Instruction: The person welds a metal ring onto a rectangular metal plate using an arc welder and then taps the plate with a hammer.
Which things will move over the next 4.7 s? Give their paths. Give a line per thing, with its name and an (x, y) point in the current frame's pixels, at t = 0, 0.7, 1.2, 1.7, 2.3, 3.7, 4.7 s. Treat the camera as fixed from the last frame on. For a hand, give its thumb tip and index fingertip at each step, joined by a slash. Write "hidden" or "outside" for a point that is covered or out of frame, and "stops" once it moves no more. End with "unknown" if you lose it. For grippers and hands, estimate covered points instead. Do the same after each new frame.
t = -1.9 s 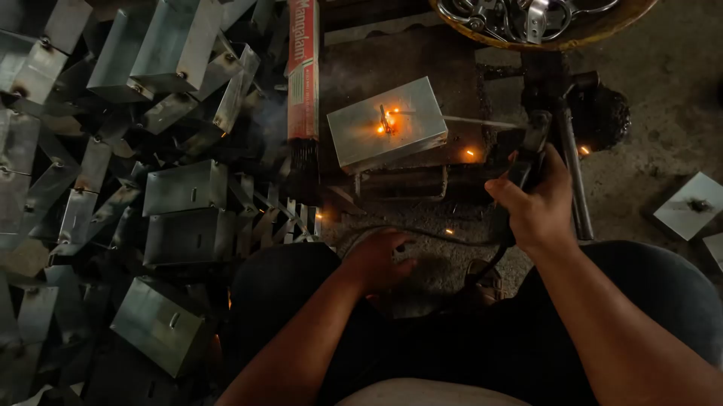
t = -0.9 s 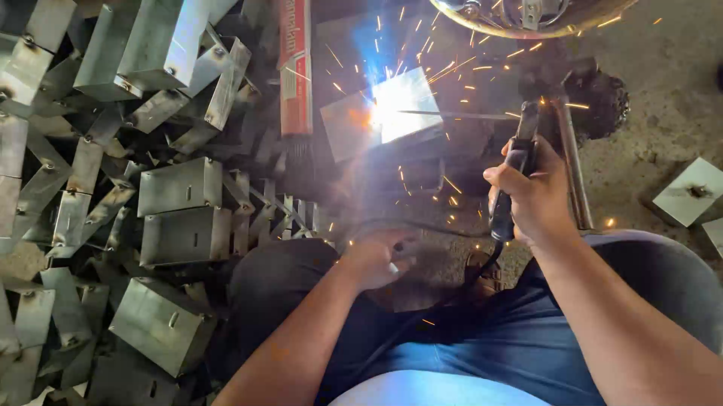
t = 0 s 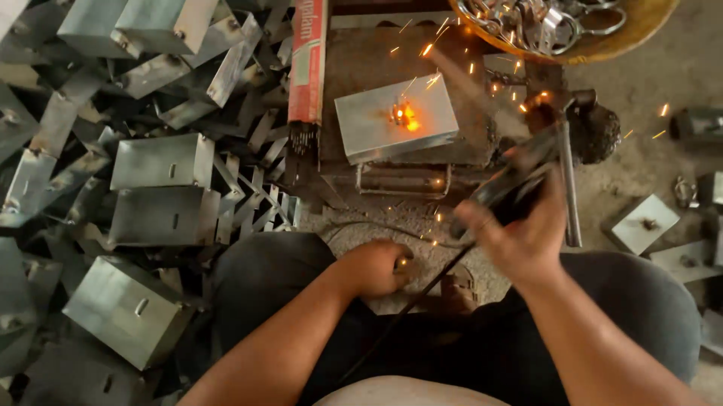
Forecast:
rectangular sheet-metal box: (396, 117) (396, 117) (396, 117) (396, 117) (396, 117) (355, 93) outside
welding electrode holder: (514, 180) (404, 222) (405, 223) (406, 223) (407, 221) outside outside
left hand: (408, 279)/(408, 257) (413, 289)/(411, 258) (414, 285)/(420, 257) (415, 281)/(425, 255) (421, 288)/(411, 273) (358, 131)/(390, 51) (232, 192)/(213, 175)
right hand: (466, 211)/(509, 165) (401, 245)/(423, 194) (404, 237)/(420, 190) (405, 241)/(423, 192) (406, 239)/(430, 185) (663, 343)/(642, 340) outside

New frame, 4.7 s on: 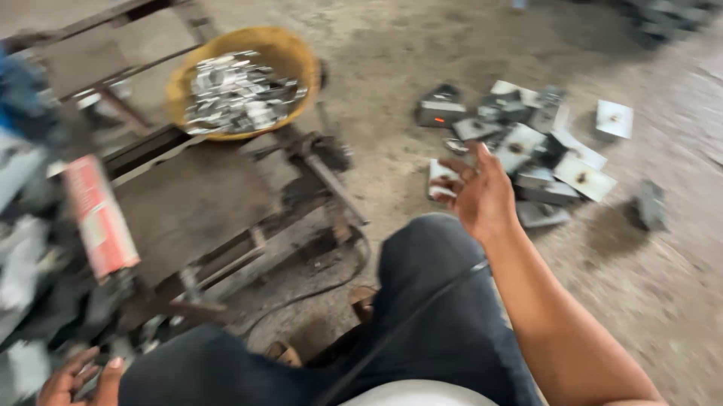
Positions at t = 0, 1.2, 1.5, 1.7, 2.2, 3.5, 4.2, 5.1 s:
rectangular sheet-metal box: hidden outside outside outside (259, 225) (272, 239) stops
metal ring with bracket: hidden hidden hidden hidden hidden (309, 106) (282, 217) (261, 219)
left hand: (117, 357)/(91, 353) outside outside outside (237, 254)/(242, 246) (290, 83)/(295, 98) (254, 199)/(266, 209) (239, 202)/(254, 193)
right hand: (477, 151)/(467, 145) (313, 251)/(312, 227) (324, 261)/(324, 234) (311, 269)/(311, 247) (328, 186)/(329, 193) (323, 183)/(332, 176) (304, 241)/(309, 241) (300, 230)/(295, 224)

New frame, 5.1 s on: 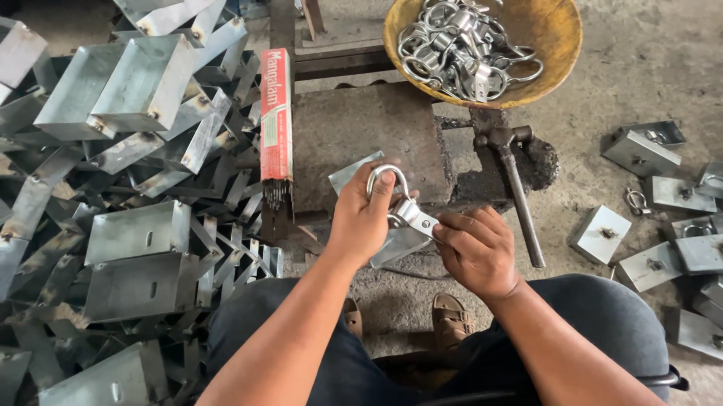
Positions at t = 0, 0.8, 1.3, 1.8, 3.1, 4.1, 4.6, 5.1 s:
rectangular sheet-metal box: (382, 214) (393, 211) (395, 198) (402, 193) (413, 212) (378, 160) (385, 149) (379, 150)
metal ring with bracket: (400, 201) (388, 186) (387, 177) (390, 177) (407, 194) hidden hidden hidden
welding electrode holder: (674, 380) (674, 380) (674, 380) (674, 380) (674, 380) (674, 380) (675, 301) (675, 226)
metal-handled hammer: (515, 189) (515, 189) (522, 161) (671, 103) (516, 173) (534, 190) stops
left hand: (389, 171)/(401, 165) (375, 161)/(379, 161) (379, 157)/(375, 150) (376, 159)/(367, 148) (394, 169)/(387, 161) (371, 152)/(369, 148) (377, 141)/(369, 133) (370, 145)/(371, 139)
right hand: (434, 234)/(438, 229) (458, 209)/(472, 192) (527, 193)/(536, 173) (568, 205)/(603, 184) (527, 219)/(540, 191) (677, 237)/(686, 223) unknown

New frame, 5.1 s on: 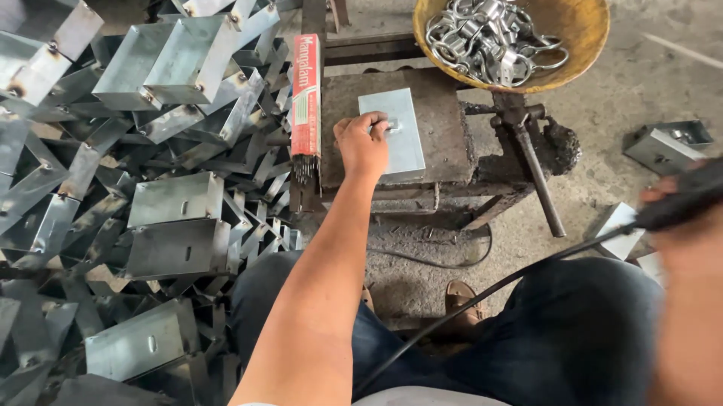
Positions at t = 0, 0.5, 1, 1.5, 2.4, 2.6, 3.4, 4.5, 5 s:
welding electrode holder: (683, 203) (499, 186) (485, 188) (486, 190) (486, 189) (485, 192) (488, 191) (487, 192) (497, 192)
right hand: outside (463, 194)/(502, 172) (455, 201)/(484, 178) (456, 201)/(483, 182) (455, 202)/(483, 182) (455, 205)/(482, 184) (456, 201)/(482, 177) (456, 202)/(483, 183) (463, 202)/(492, 174)

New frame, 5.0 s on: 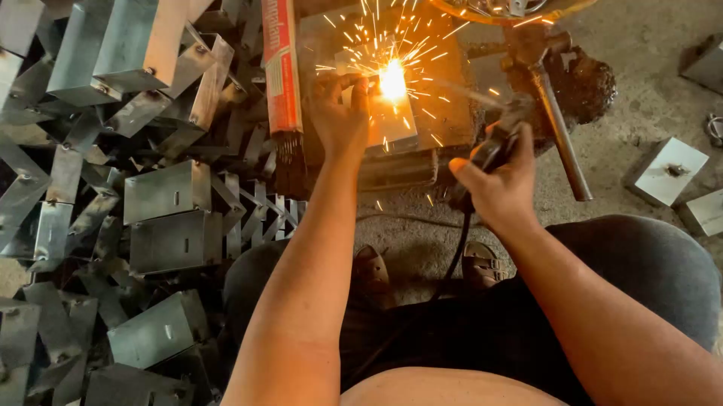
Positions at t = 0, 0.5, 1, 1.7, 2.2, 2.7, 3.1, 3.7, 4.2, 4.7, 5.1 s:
rectangular sheet-metal box: (378, 95) (381, 104) (370, 105) (390, 128) (400, 100) stops
welding electrode holder: (494, 151) (535, 142) (551, 143) (532, 146) (509, 148) (511, 149) (519, 148) (516, 148) (565, 94) (440, 202) (439, 196)
left hand: (363, 84)/(359, 81) (424, 151)/(352, 129) (319, 155)/(368, 134) (349, 176)/(335, 97) (373, 208)/(368, 179) (409, 255)/(408, 231) (412, 251)/(411, 227) (412, 256)/(411, 234) (419, 258)/(416, 233) (434, 256)/(432, 228) (436, 260)/(434, 230)
right hand: (459, 165)/(492, 127) (505, 138)/(537, 122) (519, 140)/(553, 119) (506, 150)/(527, 130) (480, 163)/(509, 130) (486, 161)/(505, 137) (491, 159)/(506, 129) (491, 156)/(504, 128) (549, 98)/(558, 69) (424, 220)/(432, 177) (418, 207)/(429, 166)

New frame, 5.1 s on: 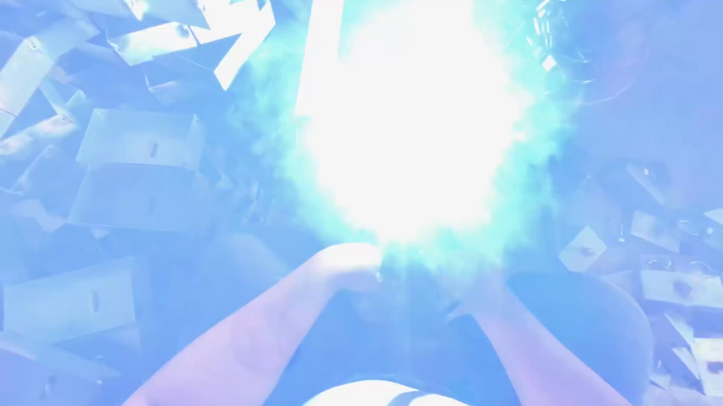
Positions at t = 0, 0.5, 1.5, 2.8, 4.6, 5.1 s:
rectangular sheet-metal box: (420, 131) (420, 131) (420, 131) (405, 119) hidden hidden
rectangular sheet-metal box: (73, 304) (73, 304) (73, 304) (73, 304) hidden (112, 355)
left hand: (393, 285)/(394, 256) (391, 282)/(398, 265) (400, 282)/(411, 265) (366, 158)/(345, 76) (194, 237)/(174, 224) (87, 326)/(65, 337)

